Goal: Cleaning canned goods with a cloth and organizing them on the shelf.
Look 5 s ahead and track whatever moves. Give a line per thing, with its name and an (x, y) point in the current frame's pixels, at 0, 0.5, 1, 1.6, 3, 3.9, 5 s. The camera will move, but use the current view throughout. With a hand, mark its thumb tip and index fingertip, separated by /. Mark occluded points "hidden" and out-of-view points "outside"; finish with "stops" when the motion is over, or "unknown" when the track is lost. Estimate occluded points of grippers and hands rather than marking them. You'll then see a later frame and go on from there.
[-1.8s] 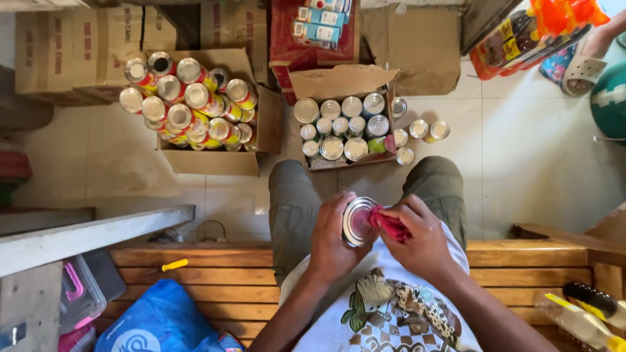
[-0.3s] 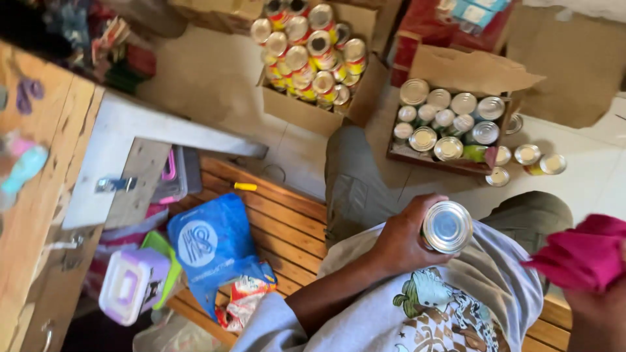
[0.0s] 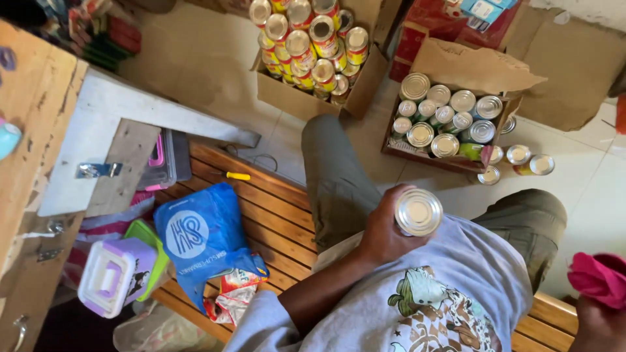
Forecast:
short green-labeled can: (418, 212) (379, 176) (388, 146) (357, 135) (343, 149) (336, 157) (339, 151)
pink cloth: (599, 278) (580, 265) (537, 231) (430, 190) (356, 147) (349, 150) (337, 162)
left hand: (430, 236)/(412, 187) (394, 196)/(370, 155) (390, 169)/(383, 125) (358, 154)/(359, 117) (353, 164)/(352, 128) (343, 174)/(346, 129) (339, 171)/(347, 128)
right hand: (582, 280)/(602, 261) (561, 291)/(588, 263) (510, 264)/(510, 226) (452, 180)/(446, 176) (346, 147)/(356, 127) (342, 150)/(348, 134) (331, 162)/(335, 144)

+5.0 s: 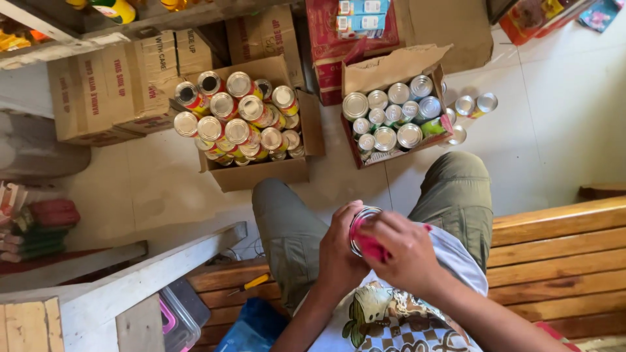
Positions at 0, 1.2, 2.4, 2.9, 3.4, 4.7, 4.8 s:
pink cloth: (373, 244) (377, 252) (379, 254) (395, 230) (400, 229) (392, 231) (398, 226)
left hand: (373, 246)/(358, 205) (368, 245)/(354, 204) (376, 245)/(362, 204) (384, 245)/(365, 209) (389, 243)/(362, 209) (382, 237)/(362, 201) (383, 238)/(366, 200)
right hand: (365, 246)/(360, 230) (371, 257)/(367, 243) (373, 254)/(367, 248) (383, 231)/(385, 218) (388, 230)/(390, 212) (378, 236)/(391, 226) (388, 227)/(391, 215)

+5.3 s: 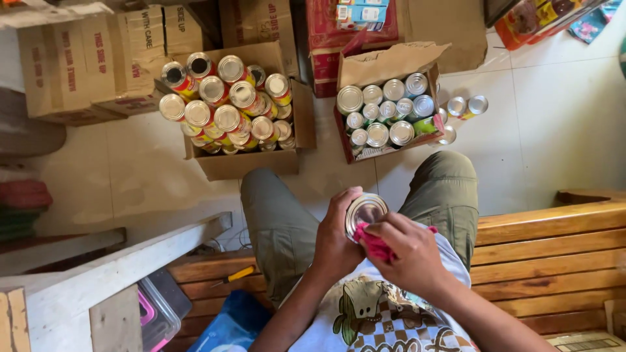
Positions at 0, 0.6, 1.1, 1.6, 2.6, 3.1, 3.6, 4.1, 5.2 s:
short green-labeled can: (366, 217) (368, 228) (361, 222) (358, 222) (364, 231) (368, 232) (373, 226) (373, 224) (355, 223)
pink cloth: (374, 242) (386, 232) (373, 249) (386, 237) (396, 245) (391, 225) (400, 221) (388, 231) (390, 241)
left hand: (375, 233)/(358, 195) (380, 242)/(360, 199) (369, 236)/(352, 196) (372, 234)/(352, 197) (379, 241)/(355, 207) (380, 242)/(365, 205) (379, 241)/(371, 200) (381, 241)/(371, 199) (359, 224)/(356, 206)
right hand: (367, 244)/(366, 234) (382, 231)/(379, 220) (370, 254)/(366, 238) (380, 238)/(382, 230) (384, 228)/(397, 217) (385, 214)/(393, 199) (396, 226)/(390, 205) (374, 231)/(374, 219) (375, 244)/(380, 224)

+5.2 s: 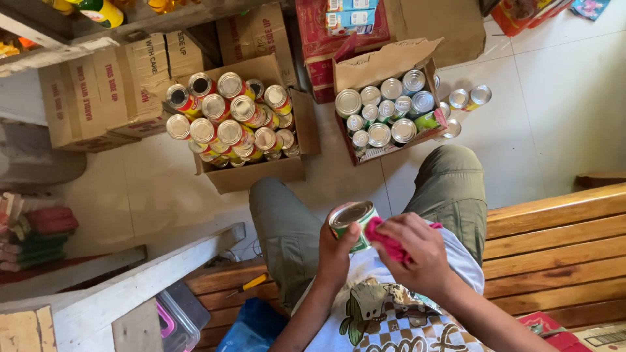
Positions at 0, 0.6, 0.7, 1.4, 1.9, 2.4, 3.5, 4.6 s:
short green-labeled can: (353, 225) (351, 230) (350, 225) (345, 221) (352, 221) (350, 226) (353, 227) (335, 230)
pink cloth: (387, 241) (379, 237) (371, 242) (370, 241) (384, 223) (375, 224) (380, 225) (374, 211)
left hand: (357, 225)/(355, 208) (345, 226)/(354, 215) (348, 223)/(356, 212) (350, 221)/(347, 204) (337, 223)/(340, 200) (338, 217)/(345, 207) (340, 224)/(347, 204) (300, 225)/(344, 207)
right hand: (374, 244)/(376, 225) (365, 231)/(365, 223) (360, 245)/(359, 228) (356, 229)/(363, 226) (376, 198)/(374, 197) (366, 209)/(370, 202) (372, 199)/(369, 200) (413, 181)/(369, 183)

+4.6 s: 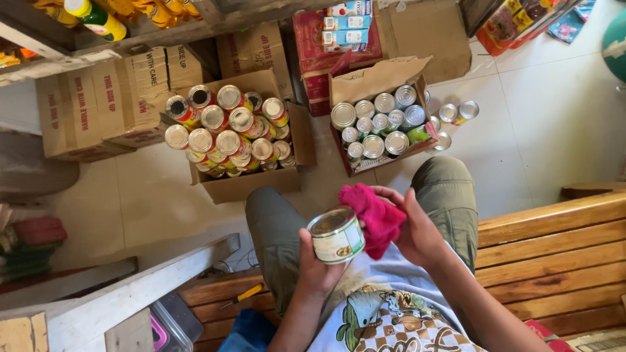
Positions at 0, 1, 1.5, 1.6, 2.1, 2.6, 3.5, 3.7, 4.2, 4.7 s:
short green-labeled can: (336, 236) (340, 228) (340, 232) (342, 229) (337, 231) (340, 231) (343, 220) (343, 230) (342, 235) (346, 227)
pink cloth: (375, 217) (371, 221) (361, 218) (363, 214) (357, 225) (366, 214) (350, 246) (370, 215) (372, 221) (384, 224)
left hand: (302, 230)/(344, 213) (322, 223)/(334, 201) (321, 216)/(332, 203) (320, 218)/(330, 203) (317, 217)/(335, 199) (310, 219)/(338, 203) (319, 217)/(336, 206) (321, 223)/(339, 208) (314, 223)/(334, 204) (314, 220)/(331, 199)
right hand: (412, 187)/(369, 189) (372, 244)/(369, 220) (357, 227)/(342, 205) (363, 220)/(351, 202) (361, 245)/(346, 228) (369, 228)/(355, 208) (356, 265)/(337, 244) (362, 224)/(350, 201) (362, 226)/(351, 208) (377, 227)/(369, 200)

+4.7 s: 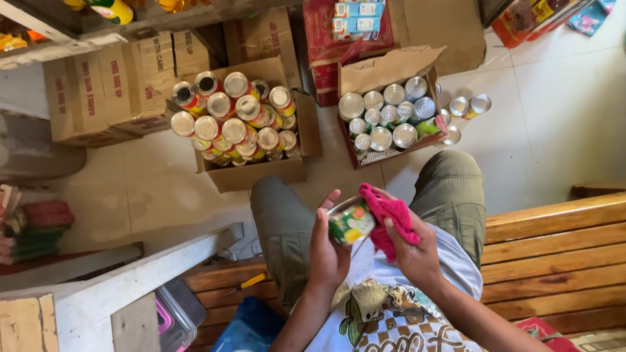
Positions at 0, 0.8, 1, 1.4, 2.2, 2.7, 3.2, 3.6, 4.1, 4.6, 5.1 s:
pink cloth: (389, 219) (380, 222) (358, 259) (430, 215) (372, 266) (385, 227) (409, 223) (378, 214) (379, 218) (370, 235) (381, 214)
left hand: (318, 212)/(336, 192) (328, 224)/(342, 199) (325, 218)/(345, 200) (326, 219)/(341, 192) (332, 217)/(355, 205) (335, 210)/(355, 202) (326, 208)/(358, 202) (327, 199)/(353, 198) (342, 202)/(362, 196) (338, 200)/(360, 190) (342, 199)/(363, 190)
right hand: (382, 222)/(375, 194) (372, 234)/(363, 210) (364, 280)/(348, 260) (433, 215)/(429, 189) (368, 265)/(358, 258) (373, 240)/(387, 230) (394, 220)/(395, 191) (370, 216)/(379, 189) (371, 218)/(376, 204) (356, 230)/(361, 224) (371, 208)/(372, 192)

